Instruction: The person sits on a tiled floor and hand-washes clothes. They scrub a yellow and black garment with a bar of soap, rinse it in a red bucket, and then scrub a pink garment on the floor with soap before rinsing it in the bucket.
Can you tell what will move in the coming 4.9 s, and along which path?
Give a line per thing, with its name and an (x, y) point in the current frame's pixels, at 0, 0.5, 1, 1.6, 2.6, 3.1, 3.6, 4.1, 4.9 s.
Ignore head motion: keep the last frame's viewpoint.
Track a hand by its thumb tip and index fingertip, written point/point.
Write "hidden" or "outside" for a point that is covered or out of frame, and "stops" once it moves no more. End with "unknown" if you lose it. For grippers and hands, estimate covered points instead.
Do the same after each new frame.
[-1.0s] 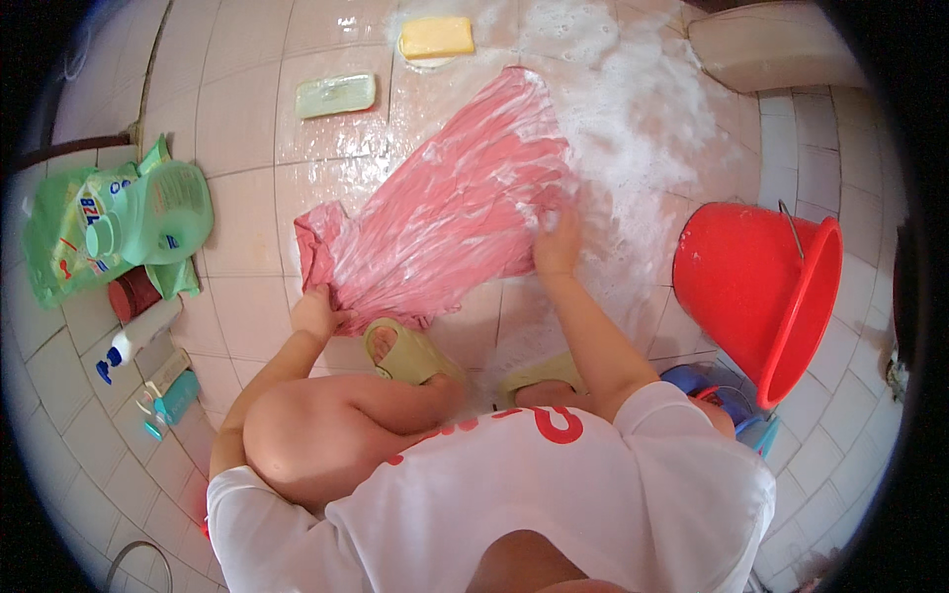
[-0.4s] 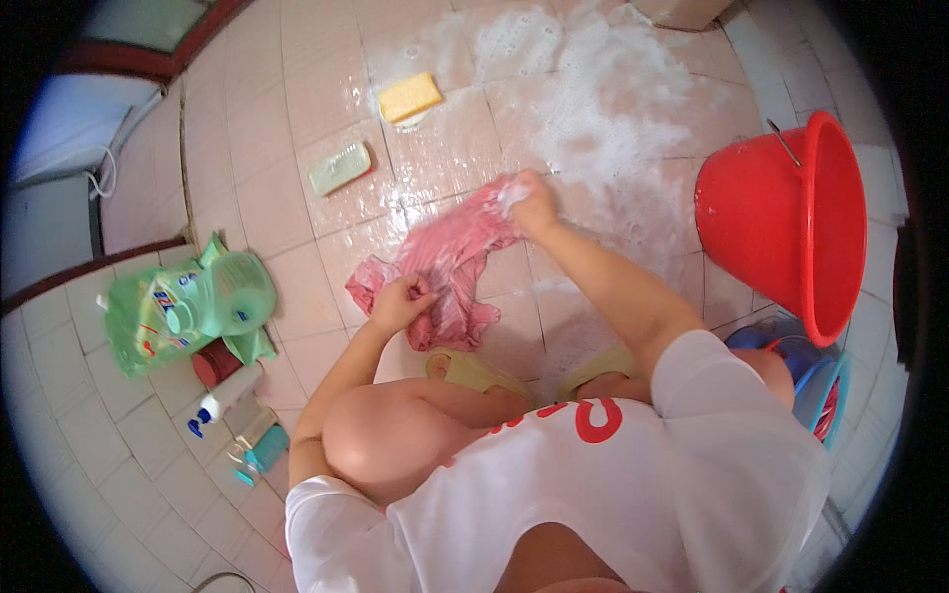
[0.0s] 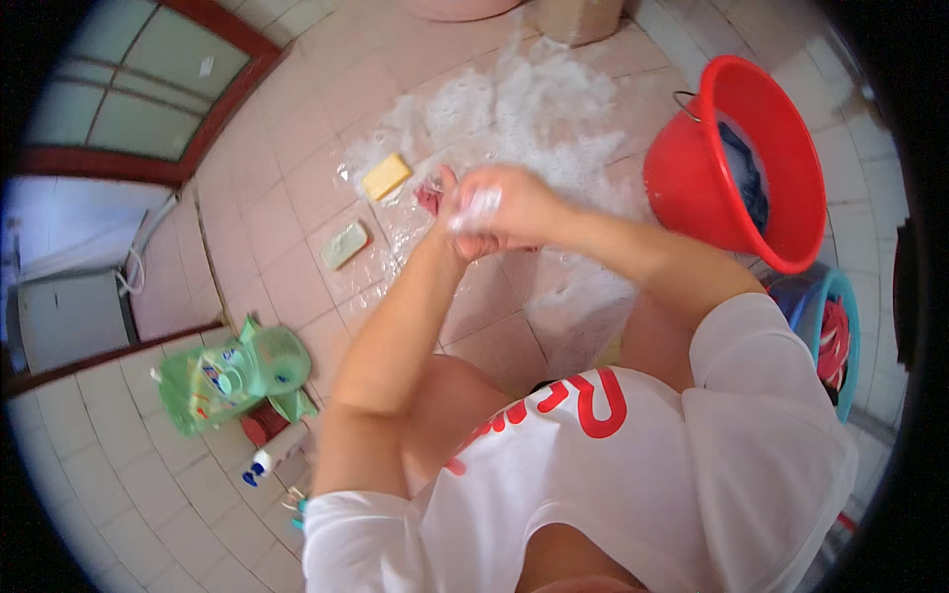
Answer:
pink garment: (460, 205) (519, 196) (516, 199) (531, 205) (530, 207) (529, 199) (544, 217) (559, 225) (548, 222)
left hand: (446, 165)/(531, 203) (543, 189)/(548, 185) (492, 184)/(510, 183) (520, 190)/(557, 199) (494, 180)/(522, 183) (457, 161)/(509, 162) (506, 167)/(540, 170) (573, 194)/(565, 182) (521, 185)/(541, 180)
right hand: (462, 220)/(462, 202) (515, 201)/(522, 200) (498, 227)/(508, 226) (526, 189)/(515, 180) (529, 175)/(531, 173) (521, 212)/(528, 205) (531, 199)/(538, 191) (575, 145)/(549, 167) (529, 206)/(538, 196)

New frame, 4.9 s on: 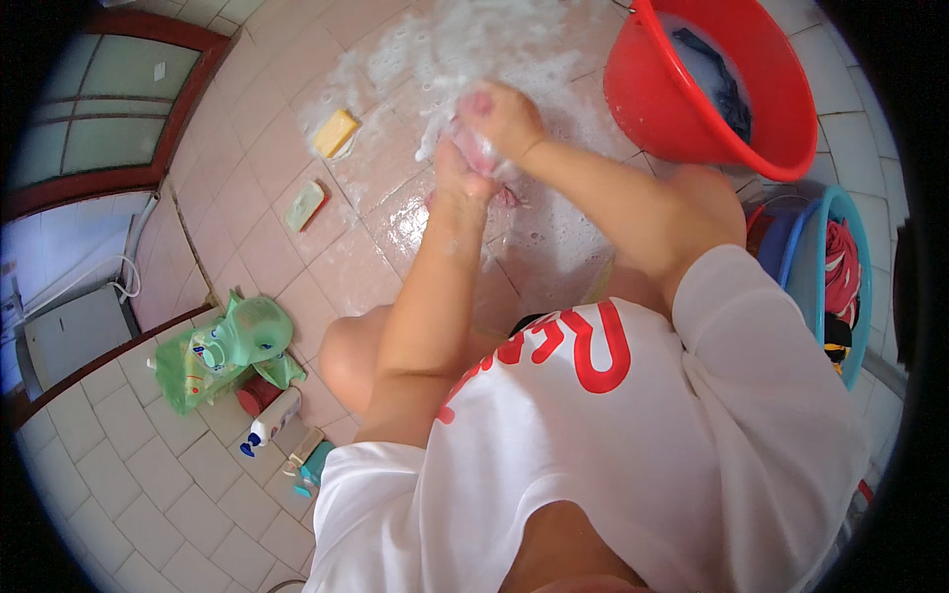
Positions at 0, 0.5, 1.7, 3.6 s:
pink garment: (472, 145) (477, 142) (460, 144) (707, 73)
left hand: (439, 114)/(460, 105) (447, 107)/(478, 100) (434, 106)/(452, 117) outside
right hand: (441, 131)/(452, 119) (463, 102)/(474, 96) (419, 169)/(440, 166) (660, 72)/(665, 49)

